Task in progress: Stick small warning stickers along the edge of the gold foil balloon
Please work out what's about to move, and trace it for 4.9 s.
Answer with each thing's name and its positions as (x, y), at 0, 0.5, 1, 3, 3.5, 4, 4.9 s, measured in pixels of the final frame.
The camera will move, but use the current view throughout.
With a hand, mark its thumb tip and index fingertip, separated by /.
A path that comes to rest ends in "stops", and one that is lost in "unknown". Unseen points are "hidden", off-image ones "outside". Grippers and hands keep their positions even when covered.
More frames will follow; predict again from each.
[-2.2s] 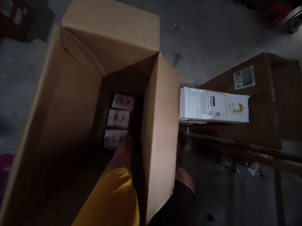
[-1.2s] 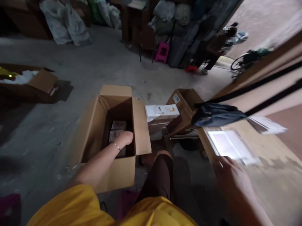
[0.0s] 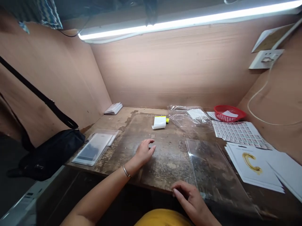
left hand: (156, 145)/(154, 141) (144, 138)/(144, 137) (113, 108)/(110, 106) (115, 108)/(114, 106) (115, 108)/(114, 107) unknown

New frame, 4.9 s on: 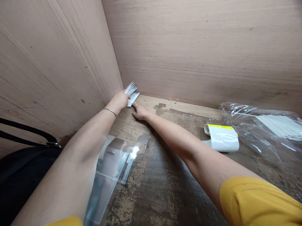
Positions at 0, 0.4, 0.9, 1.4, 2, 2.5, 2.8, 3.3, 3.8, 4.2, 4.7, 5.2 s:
stack of white packaged cards: (132, 94) (131, 94) (131, 93) (126, 96) (129, 98) stops
roll of yellow stickers: (222, 137) (222, 137) (222, 137) (222, 137) (222, 137) (246, 149) outside outside outside outside outside outside
left hand: (130, 102)/(130, 98) (126, 101)/(129, 96) (130, 105)/(129, 100) (135, 107)/(134, 101) (215, 123)/(211, 115) (257, 147)/(245, 140) unknown
right hand: (132, 113)/(131, 104) (131, 113)/(131, 105) (130, 113)/(131, 109) (139, 121)/(137, 119) outside unknown

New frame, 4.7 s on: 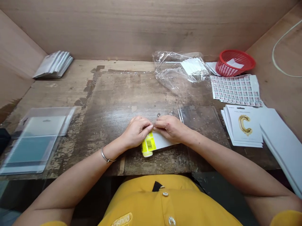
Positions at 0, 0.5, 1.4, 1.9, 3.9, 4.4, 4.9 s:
piece of white backing paper: hidden hidden (163, 148) (236, 157) hidden hidden hidden
left hand: (153, 126)/(152, 131) (153, 127)/(152, 131) (153, 127)/(151, 131) (160, 123)/(162, 109) unknown
right hand: (153, 128)/(159, 132) (157, 132)/(159, 132) (162, 154)/(167, 160) (268, 134)/(273, 132) unknown

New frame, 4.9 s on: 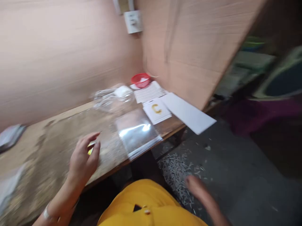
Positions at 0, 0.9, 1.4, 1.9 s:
roll of yellow stickers: (91, 149) (92, 153) (135, 77) (132, 83)
left hand: (98, 142)/(98, 134) (91, 153)/(90, 147) unknown
right hand: (185, 175)/(187, 183) (96, 152)/(96, 150) (133, 77)/(135, 74) (127, 76)/(130, 76)

